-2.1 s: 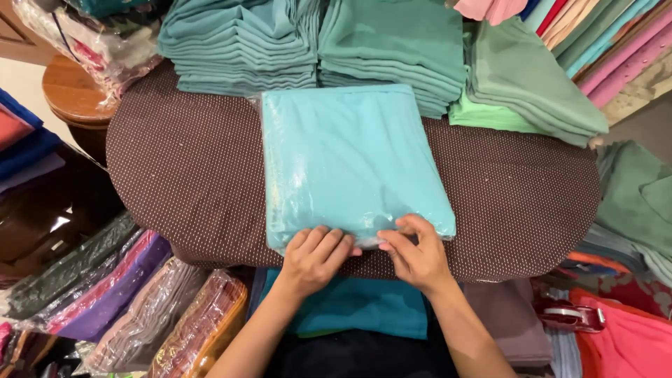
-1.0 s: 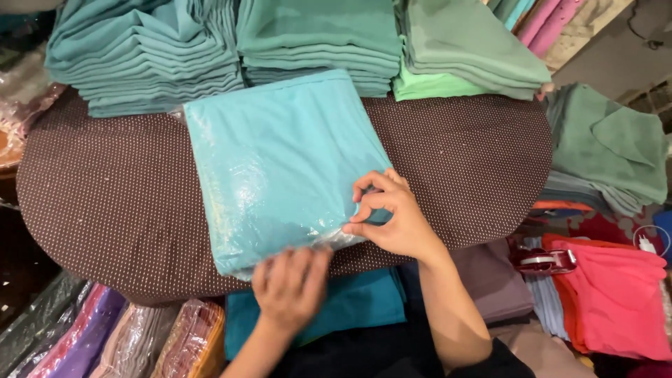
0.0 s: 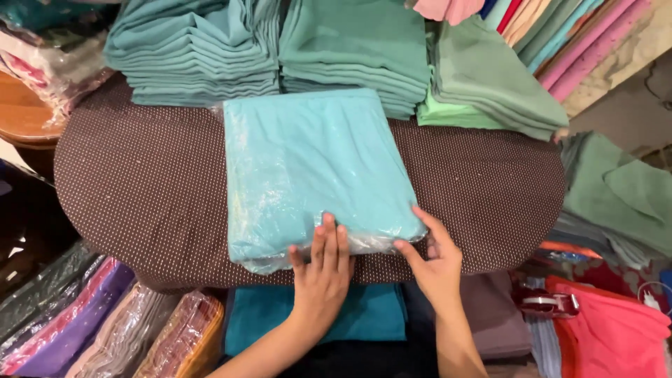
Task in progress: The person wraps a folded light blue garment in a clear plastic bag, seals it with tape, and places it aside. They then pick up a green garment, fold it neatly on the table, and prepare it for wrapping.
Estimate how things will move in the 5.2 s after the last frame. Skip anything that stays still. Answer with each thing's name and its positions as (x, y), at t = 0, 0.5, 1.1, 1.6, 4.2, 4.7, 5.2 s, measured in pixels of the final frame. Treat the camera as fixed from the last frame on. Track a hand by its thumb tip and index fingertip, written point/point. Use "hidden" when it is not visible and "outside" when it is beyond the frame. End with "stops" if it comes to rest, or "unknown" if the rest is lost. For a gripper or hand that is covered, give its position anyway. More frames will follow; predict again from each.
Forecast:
light blue garment in clear plastic bag: (315, 176) (281, 176) (243, 174) (249, 221) hidden hidden (314, 229)
red tape dispenser: (546, 303) (546, 303) (546, 303) (546, 303) (552, 309) (642, 261) (527, 217)
left hand: (347, 248)/(340, 223) (303, 248)/(282, 169) (156, 104)/(155, 136) (172, 145)/(185, 175) unknown
right hand: (394, 244)/(414, 208) (433, 235)/(419, 208) (416, 230)/(400, 200) (346, 249)/(348, 205) (540, 298)/(544, 316) (639, 293)/(666, 260) (538, 219)/(520, 200)

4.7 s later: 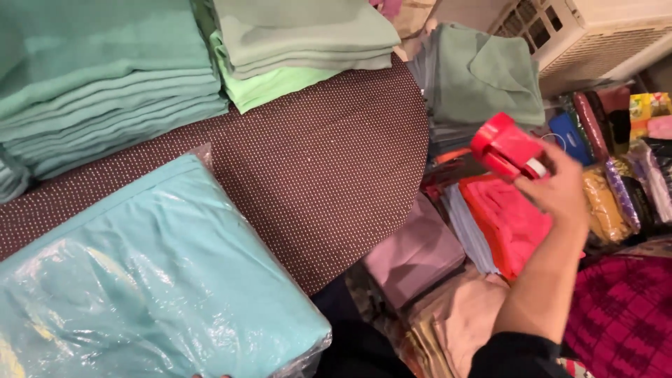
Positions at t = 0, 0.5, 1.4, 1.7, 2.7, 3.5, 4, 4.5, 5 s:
light blue garment in clear plastic bag: hidden (153, 306) (118, 296) (101, 285) (101, 291) (86, 295) (90, 300) (104, 288) (100, 290)
red tape dispenser: (509, 150) (384, 167) (367, 170) (367, 170) (367, 170) (367, 170) (367, 170) (384, 152) (380, 141)
right hand: (517, 180)/(529, 138) (398, 162)/(375, 148) (211, 371)/(204, 321) (211, 343)/(221, 319) (206, 377)/(212, 341) (186, 361)/(204, 348) (199, 350)/(203, 347) (410, 138)/(392, 165) (388, 137)/(390, 152)

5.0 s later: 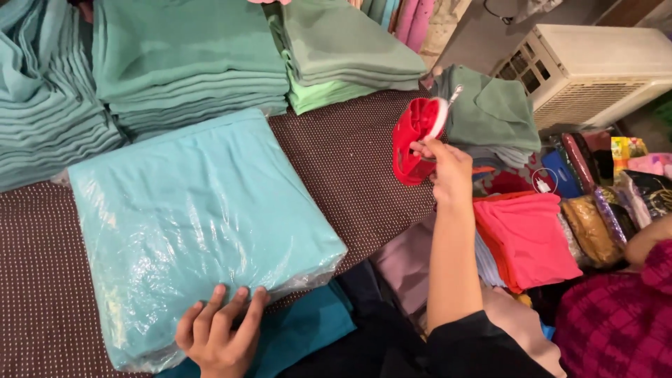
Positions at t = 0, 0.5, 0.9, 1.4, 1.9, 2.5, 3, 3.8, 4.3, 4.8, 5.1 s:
red tape dispenser: (417, 142) (417, 139) (414, 138) (415, 138) (411, 157) (407, 179) (417, 180) (420, 176) (426, 170) (390, 134) (382, 138)
right hand: (424, 138)/(425, 150) (432, 133)/(440, 152) (423, 123)/(426, 143) (426, 132)/(434, 145) (437, 135)/(433, 156) (400, 180)/(420, 180) (401, 179)/(430, 171) (397, 171)/(413, 183) (391, 192)/(398, 182) (432, 166)/(426, 178) (438, 146)/(435, 152)

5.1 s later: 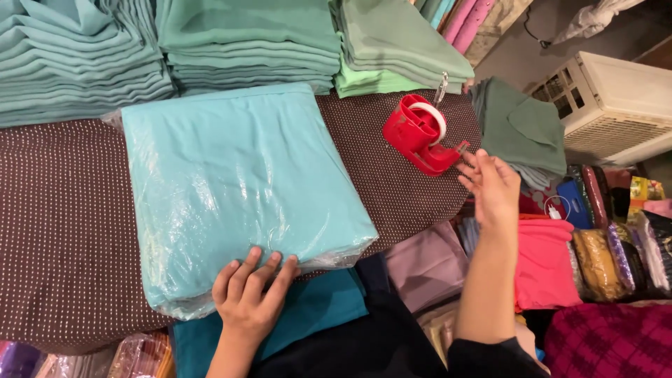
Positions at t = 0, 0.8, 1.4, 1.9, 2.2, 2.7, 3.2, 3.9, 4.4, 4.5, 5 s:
red tape dispenser: (422, 135) (401, 171) (392, 165) (395, 165) (396, 165) (395, 164) (389, 172) stops
strip of clear tape: hidden hidden hidden hidden hidden hidden hidden (321, 259) (336, 263) (332, 277) (329, 291)
left hand: (295, 262)/(294, 260) (296, 261)/(294, 260) (295, 262)/(294, 261) (296, 261)/(295, 260) (296, 262)/(295, 260) (297, 262)/(295, 258) (293, 265)/(292, 264) (286, 268)/(305, 247) (314, 285)/(300, 265) (300, 277)/(300, 250) (334, 257)/(337, 268)
right hand: (478, 152)/(473, 157) (457, 148)/(478, 151) (460, 150)/(468, 156) (458, 161)/(484, 168) (452, 161)/(479, 171) (452, 159)/(481, 172) (456, 225)/(465, 231) (318, 310)/(320, 279) (327, 322)/(333, 289) (326, 342)/(328, 308) (327, 340)/(325, 315)

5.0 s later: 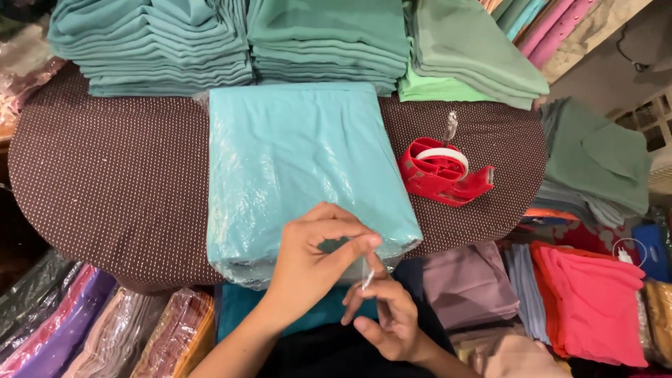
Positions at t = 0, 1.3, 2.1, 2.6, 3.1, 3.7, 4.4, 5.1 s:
strip of clear tape: (369, 272) (377, 267) (376, 263) (379, 262) (374, 265) (356, 263) (362, 243) hidden
left hand: (378, 239)/(380, 250) (385, 212)/(378, 217) (377, 330)/(360, 296) (335, 283)/(338, 269) (344, 269)/(354, 250) (343, 246)/(349, 239) (348, 241)/(362, 214) (351, 239)/(351, 207)
right hand: (359, 320)/(360, 296) (374, 280)/(414, 227) (385, 272)/(400, 283) (385, 276)/(404, 287) (381, 277)/(402, 290) (362, 274)/(389, 297) (367, 251)/(386, 253) (351, 240)/(354, 205)

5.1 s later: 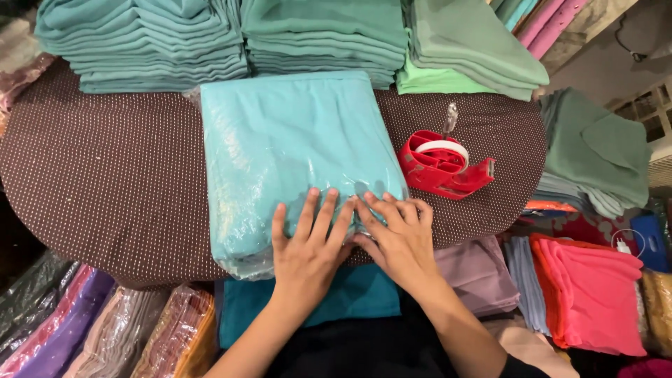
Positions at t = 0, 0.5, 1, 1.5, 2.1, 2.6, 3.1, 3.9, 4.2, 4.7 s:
red tape dispenser: (443, 167) (443, 167) (452, 163) (439, 164) (449, 171) (449, 169) (452, 169) (453, 166) (450, 161) (453, 155)
left hand: (351, 234)/(350, 201) (363, 235)/(362, 205) (455, 207)/(459, 148) (463, 180)/(467, 175) (457, 203)/(504, 183) (448, 214)/(511, 198) (466, 215)/(510, 204) (467, 215)/(511, 179) (462, 223)/(515, 184) (488, 216)/(494, 188)
right hand: (350, 234)/(353, 199) (359, 258)/(359, 247) (500, 146)/(483, 146) (487, 166)/(492, 182) (511, 218)/(512, 232) (504, 230)/(506, 243) (512, 237)/(509, 254) (528, 234)/(514, 239) (521, 236)/(515, 233) (492, 241)/(494, 247)

